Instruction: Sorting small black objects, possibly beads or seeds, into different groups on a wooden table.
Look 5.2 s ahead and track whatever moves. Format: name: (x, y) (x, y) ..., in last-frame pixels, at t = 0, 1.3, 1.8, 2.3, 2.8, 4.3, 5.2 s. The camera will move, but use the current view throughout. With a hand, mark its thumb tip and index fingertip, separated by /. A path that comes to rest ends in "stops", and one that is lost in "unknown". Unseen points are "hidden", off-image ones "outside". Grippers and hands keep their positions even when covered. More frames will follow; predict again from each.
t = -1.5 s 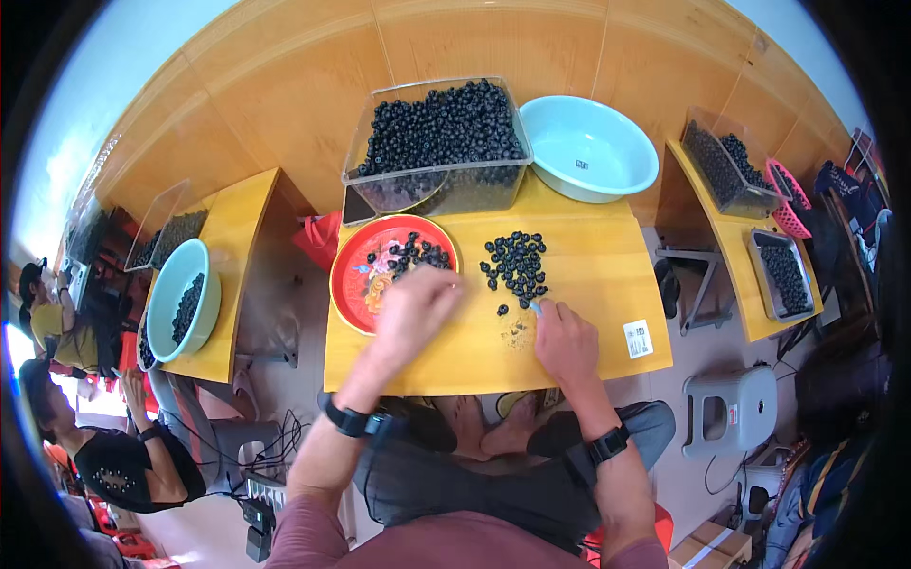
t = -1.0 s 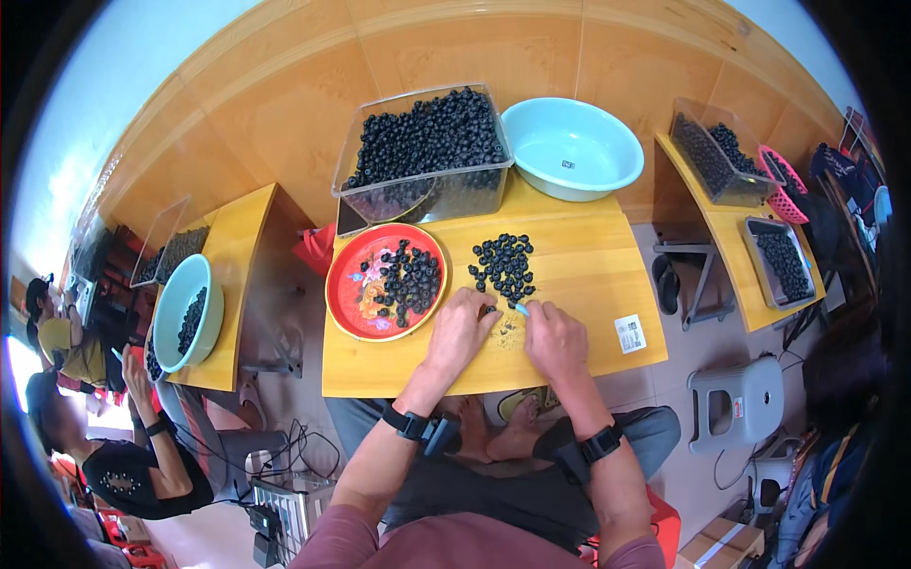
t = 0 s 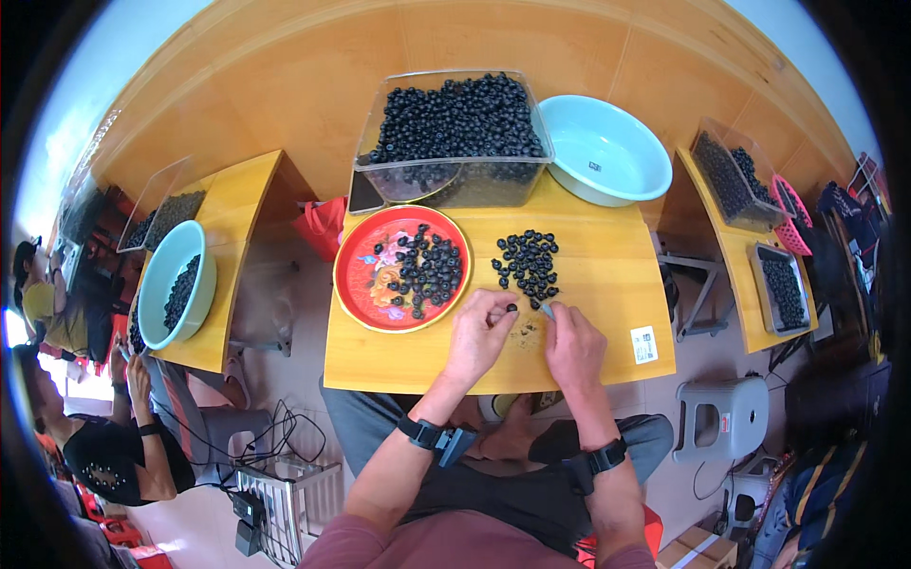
small blue-handled knife: (545, 309) (532, 314) stops
right hand: (553, 320)/(555, 312) (542, 329)/(543, 317) (545, 327)/(545, 318) (542, 328)/(542, 318) (536, 329)/(537, 318) (546, 327)/(545, 320) (538, 330)/(538, 316)

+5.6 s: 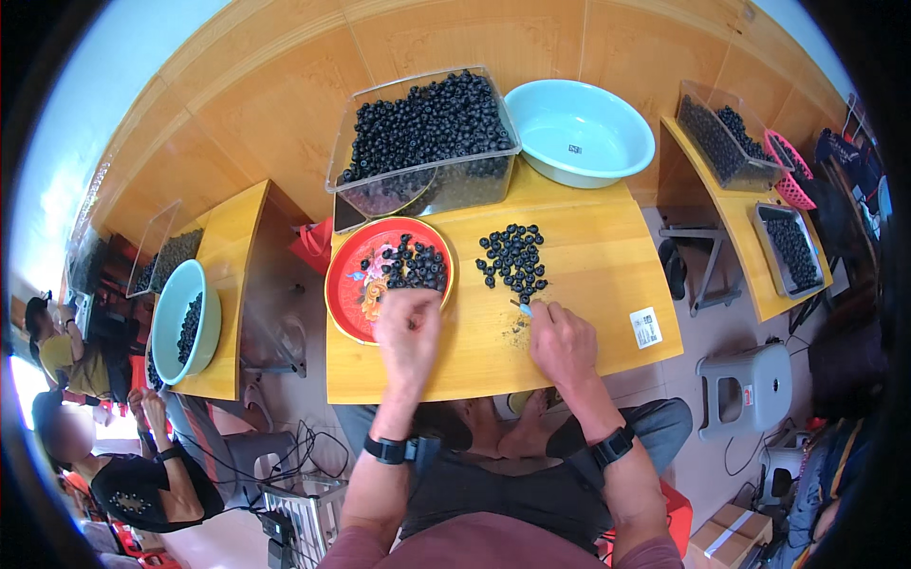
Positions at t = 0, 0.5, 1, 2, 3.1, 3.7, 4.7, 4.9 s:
small black seed: (490, 282) (489, 277) (495, 293) (502, 304) (510, 310) stops
left hand: (435, 302)/(433, 294) (486, 285)/(483, 276) (500, 297)/(494, 288) (509, 307)/(503, 293) (515, 316)/(505, 297) (513, 316)/(508, 306) (512, 317)/(505, 295) (513, 317)/(506, 296)

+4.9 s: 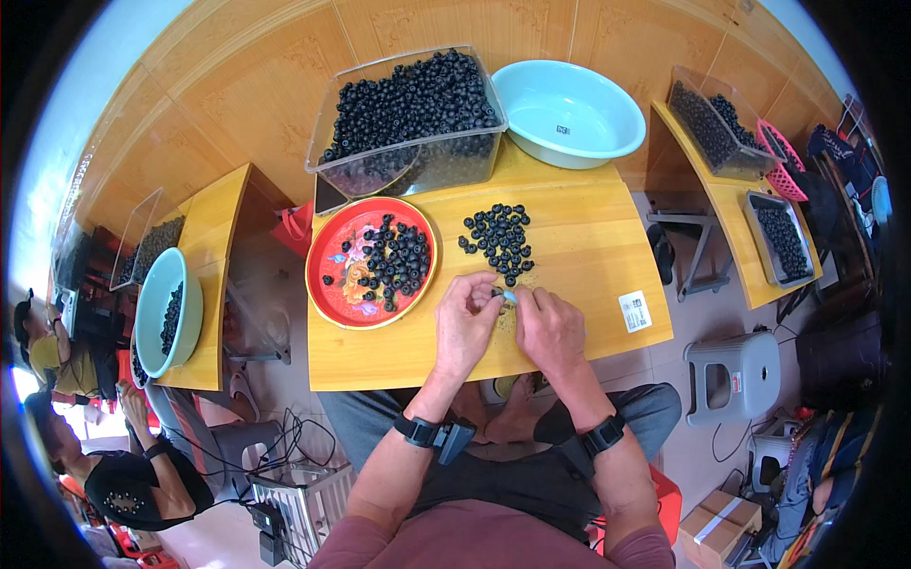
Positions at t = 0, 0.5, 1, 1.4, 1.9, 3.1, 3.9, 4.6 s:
small black seed: hidden hidden hidden hidden (479, 267) (494, 290) (495, 292) hidden
left hand: (499, 300)/(492, 278) (496, 294)/(486, 278) (428, 254)/(434, 235) (458, 261)/(470, 251) (474, 274)/(478, 262) (495, 297)/(490, 278) (497, 299)/(487, 284) (483, 296)/(481, 285)

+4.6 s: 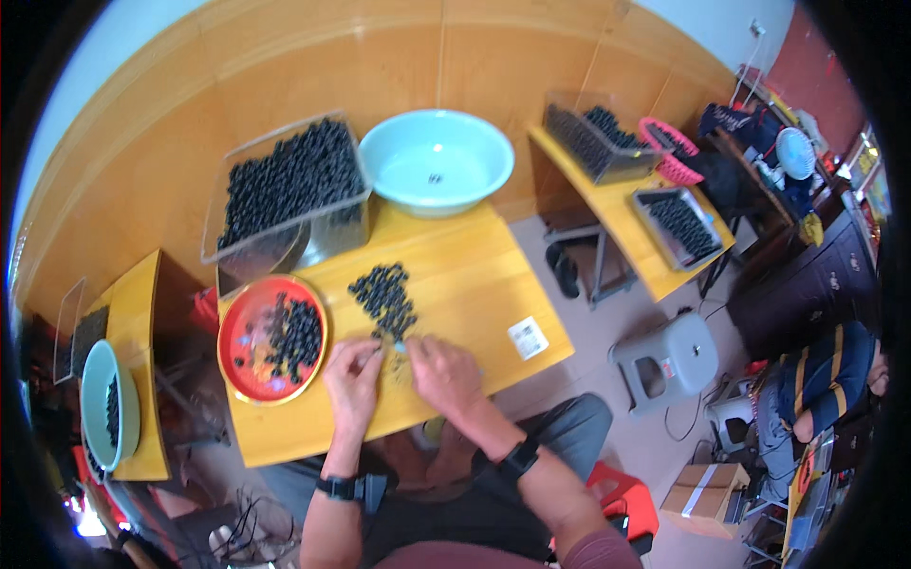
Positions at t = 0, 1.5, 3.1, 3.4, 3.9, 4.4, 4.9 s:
small black seed: (377, 334) (378, 332) (394, 346) (390, 346) stops

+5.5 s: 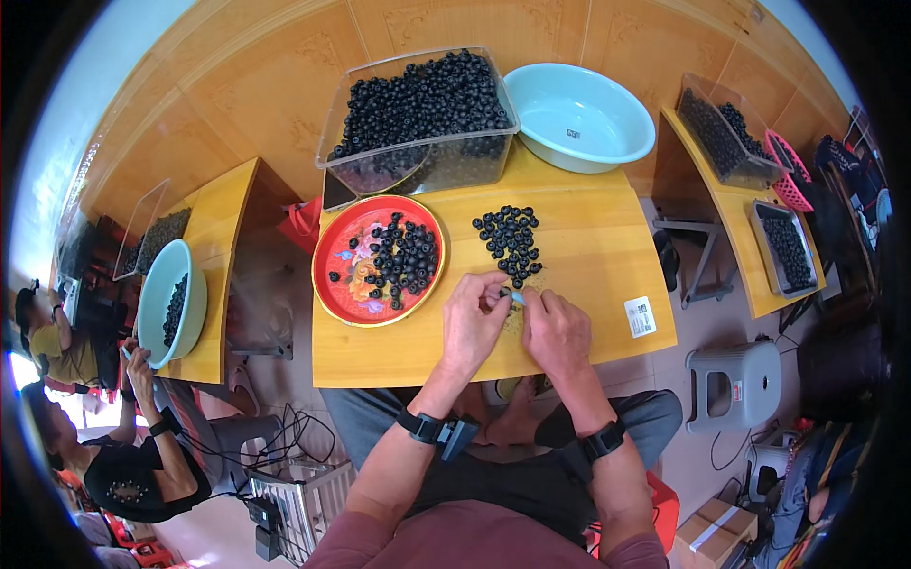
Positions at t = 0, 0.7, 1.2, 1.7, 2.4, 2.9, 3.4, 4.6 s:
small blue-handled knife: (517, 297) (532, 288) (534, 283) (530, 286) (529, 286) (519, 297) (523, 289) (528, 285)
small black seed: (505, 292) (464, 286) hidden hidden hidden hidden hidden hidden
left hand: (505, 299)/(501, 278) (471, 286)/(467, 278) (487, 282)/(494, 267) (508, 294)/(513, 284) (507, 296)/(502, 282) (506, 298)/(500, 276) (507, 297)/(496, 277) (497, 274)/(496, 259)
right hand: (531, 308)/(530, 295) (541, 297)/(543, 293) (543, 292)/(545, 286) (541, 293)/(543, 287) (539, 298)/(542, 295) (533, 306)/(531, 296) (538, 304)/(536, 290) (541, 296)/(543, 294)

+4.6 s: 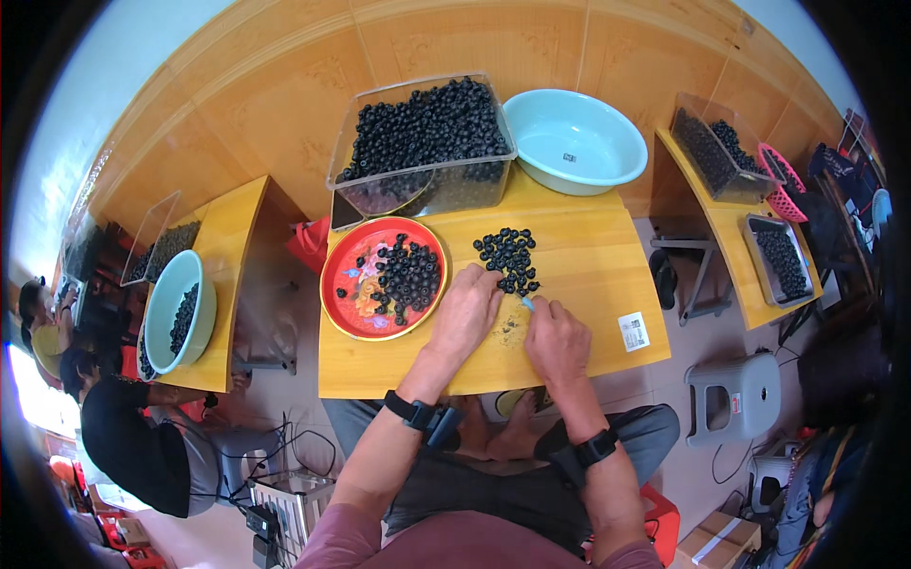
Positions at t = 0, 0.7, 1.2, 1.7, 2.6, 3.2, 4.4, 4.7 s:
left hand: (496, 293)/(496, 278) (496, 300)/(490, 290) (497, 303)/(498, 292) (504, 312)/(503, 290) (507, 314)/(497, 294) (501, 306)/(499, 295) (505, 304)/(507, 293) (505, 305)/(506, 292)

